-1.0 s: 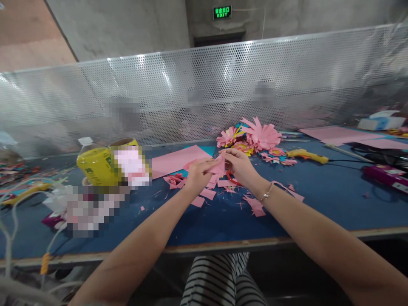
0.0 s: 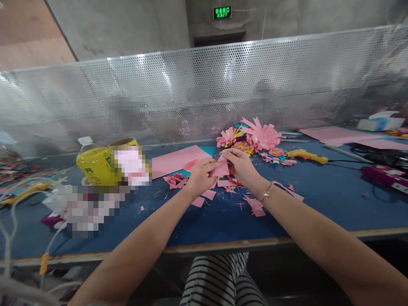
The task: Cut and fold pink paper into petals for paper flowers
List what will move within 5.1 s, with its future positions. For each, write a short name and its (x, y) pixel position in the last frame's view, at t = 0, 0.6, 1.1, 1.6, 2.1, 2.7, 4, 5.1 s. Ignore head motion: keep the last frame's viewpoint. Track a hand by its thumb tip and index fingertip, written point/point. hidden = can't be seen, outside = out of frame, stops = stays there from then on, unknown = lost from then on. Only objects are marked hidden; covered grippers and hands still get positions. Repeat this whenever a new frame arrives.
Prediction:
small pink paper square: (221, 167) (224, 169) (224, 173) (224, 175) (227, 169) (227, 168) (229, 165) (222, 178)
left hand: (213, 174)/(225, 163) (226, 177)/(229, 166) (225, 168)/(221, 171) (225, 170)/(221, 173) (230, 179)/(224, 178) (229, 179)/(224, 178) (227, 179)/(223, 181) (219, 164)/(216, 174)
right hand: (223, 153)/(223, 154) (225, 153)/(227, 155) (222, 156)/(221, 158) (222, 159)/(218, 161) (225, 155)/(222, 157) (225, 155)/(222, 156) (228, 150)/(226, 154) (220, 159)/(218, 163)

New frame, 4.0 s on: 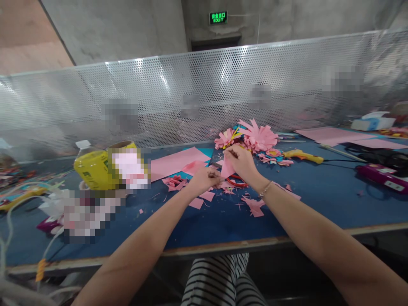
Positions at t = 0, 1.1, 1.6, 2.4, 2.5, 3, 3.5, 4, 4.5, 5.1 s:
small pink paper square: (227, 167) (221, 179) (228, 165) (233, 160) (229, 162) (216, 158) (211, 168) (210, 174) stops
left hand: (225, 180)/(221, 182) (218, 165)/(214, 175) (219, 180)/(221, 185) (220, 171)/(219, 181) (218, 167)/(218, 174) (215, 165)/(212, 168) (211, 162)/(208, 167) (208, 160)/(207, 161) (208, 161)/(204, 162) (207, 159)/(205, 165)
right hand: (226, 152)/(224, 155) (218, 160)/(216, 165) (231, 147)/(229, 152) (237, 143)/(234, 146) (233, 145)/(231, 149) (217, 160)/(221, 162) (214, 170)/(220, 172) (213, 174)/(221, 174) stops

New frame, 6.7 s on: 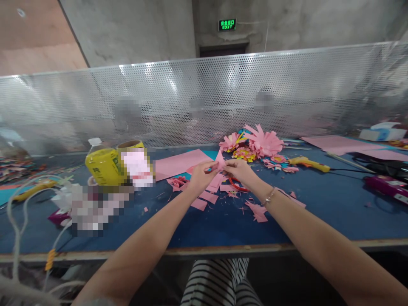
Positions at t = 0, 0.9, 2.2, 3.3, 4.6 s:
right hand: (222, 168)/(222, 169) (223, 166)/(222, 162) (224, 168)/(222, 164) (221, 166)/(221, 159) (221, 169)/(219, 168)

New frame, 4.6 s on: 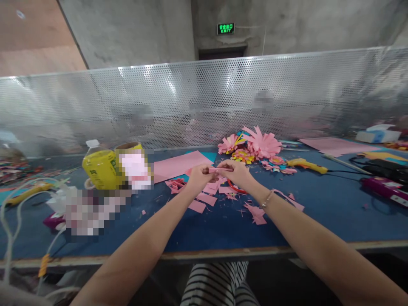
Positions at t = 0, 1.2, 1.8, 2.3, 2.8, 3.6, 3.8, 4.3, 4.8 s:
small pink paper square: (218, 171) (207, 163) (217, 168) (220, 165) (217, 168) stops
left hand: (220, 173)/(217, 171) (203, 160)/(203, 164) (211, 172)/(213, 166) (220, 172)/(219, 166) (217, 173)/(216, 165) (217, 172)/(215, 168) (213, 171)/(211, 168) (205, 167)/(211, 166) (216, 170)/(212, 163)
right hand: (220, 171)/(218, 169) (232, 160)/(235, 161) (218, 168)/(224, 173) (219, 167)/(224, 171) (222, 169)/(220, 164) (221, 172)/(217, 168) (223, 170)/(218, 165) (228, 164)/(224, 165) (221, 166)/(220, 160)

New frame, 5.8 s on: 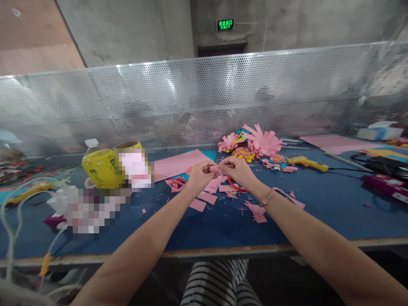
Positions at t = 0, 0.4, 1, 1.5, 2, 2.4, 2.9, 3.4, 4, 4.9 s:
left hand: (217, 174)/(219, 167) (216, 165)/(213, 167) (211, 163)/(209, 165) (210, 166)/(210, 167) (222, 173)/(220, 166) (214, 166)/(213, 169) (215, 166)/(216, 162) (211, 162)/(212, 162) (205, 160)/(208, 160) (211, 168)/(216, 162)
right hand: (221, 166)/(220, 168) (224, 163)/(223, 164) (222, 165)/(225, 167) (222, 165)/(223, 166) (221, 164)/(223, 168) (223, 163)/(227, 163) stops

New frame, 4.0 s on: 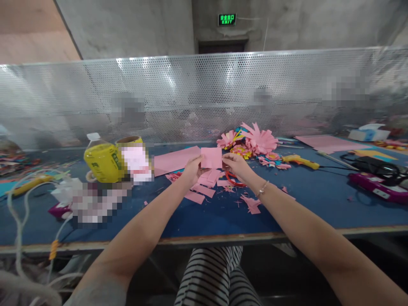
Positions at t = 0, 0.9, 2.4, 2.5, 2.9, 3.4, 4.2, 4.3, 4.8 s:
small pink paper square: (211, 158) (214, 159) (215, 164) (216, 165) (216, 166) (217, 166) (220, 169) stops
left hand: (205, 156)/(207, 156) (210, 163)/(215, 158) (215, 165)/(214, 156) (216, 166)/(214, 158) (216, 167)/(214, 158) (216, 166)/(215, 162) (216, 167)/(214, 163) stops
right hand: (221, 159)/(222, 160) (224, 161)/(222, 159) (219, 169)/(217, 161) stops

